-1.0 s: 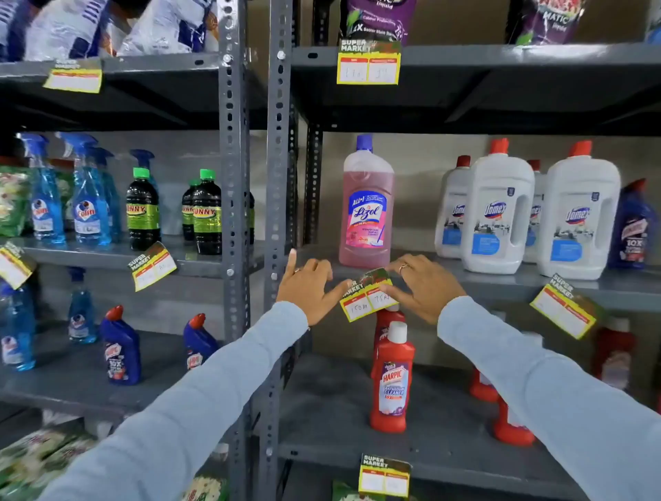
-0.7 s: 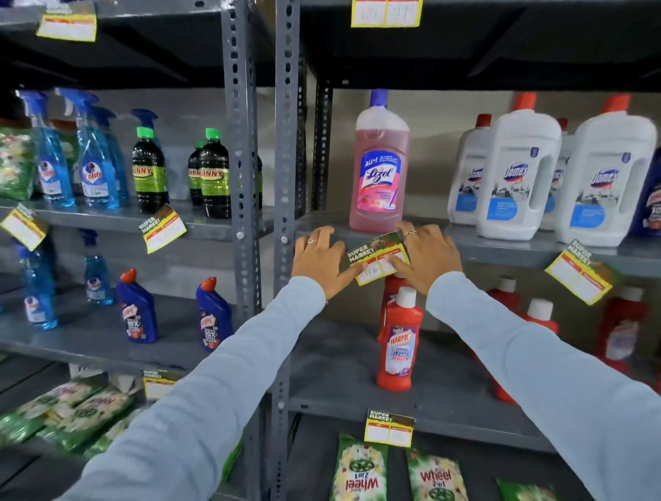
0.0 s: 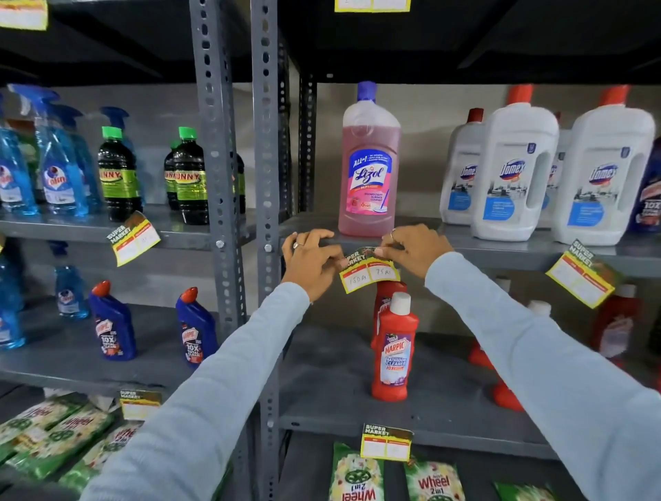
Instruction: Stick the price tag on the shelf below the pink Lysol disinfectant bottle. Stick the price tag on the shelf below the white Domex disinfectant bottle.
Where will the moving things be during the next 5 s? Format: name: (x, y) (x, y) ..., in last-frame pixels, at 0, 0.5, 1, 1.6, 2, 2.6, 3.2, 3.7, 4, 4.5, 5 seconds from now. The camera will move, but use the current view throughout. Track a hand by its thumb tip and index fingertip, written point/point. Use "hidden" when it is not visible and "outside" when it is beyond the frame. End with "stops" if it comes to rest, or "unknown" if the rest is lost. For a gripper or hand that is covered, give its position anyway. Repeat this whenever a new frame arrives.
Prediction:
yellow price tag with faint numbers: (586, 275) (586, 275) (586, 275) (586, 275) (586, 275) (574, 275) (578, 286) (593, 291) (588, 278) (605, 281) (620, 278)
left hand: (339, 262)/(339, 266) (341, 260)/(333, 264) (342, 242)/(332, 250) (338, 245)/(326, 245) (404, 236)/(379, 208) (579, 250)/(582, 234) (574, 259)/(581, 258) (583, 275)/(582, 277) (588, 259)/(576, 256) (572, 274)/(591, 249) (594, 283)/(602, 256)
right hand: (377, 253)/(383, 254) (380, 267)/(384, 267) (378, 250)/(386, 254) (365, 243)/(390, 240) (521, 267)/(551, 229) (607, 278)/(617, 274) (611, 273)/(612, 272) (622, 275)/(619, 272) (615, 270)/(622, 259) (621, 260)/(647, 265) (653, 289)/outside

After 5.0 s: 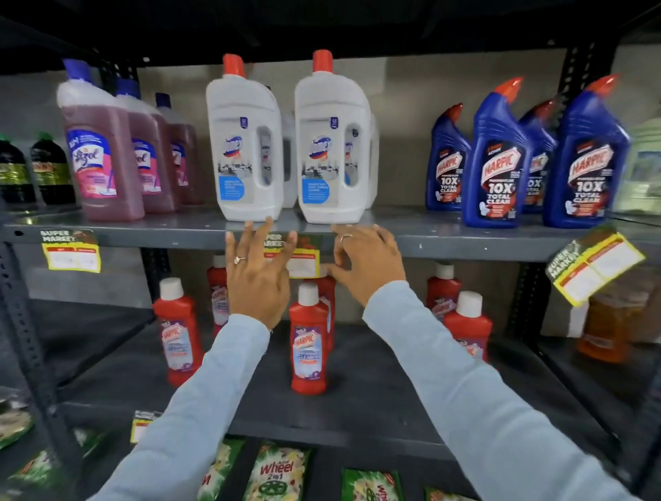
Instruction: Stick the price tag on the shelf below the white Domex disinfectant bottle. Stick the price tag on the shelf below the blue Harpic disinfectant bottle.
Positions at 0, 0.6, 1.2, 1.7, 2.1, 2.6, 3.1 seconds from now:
yellow price tag marked 120/100: (594, 264) (604, 266) (587, 272) (574, 286) (583, 269) (581, 269) (590, 269)
left hand: (276, 262)/(293, 233) (581, 257)/(548, 258) (563, 260)/(537, 259) (557, 271)/(539, 271) (569, 246)/(536, 248) (565, 245)/(544, 248) (537, 242)/(525, 250)
right hand: (328, 266)/(342, 267) (635, 246)/(627, 219) (597, 232)/(597, 223) (600, 278)/(602, 271) (603, 249)/(618, 255) (582, 241)/(600, 229) (602, 235)/(610, 224)

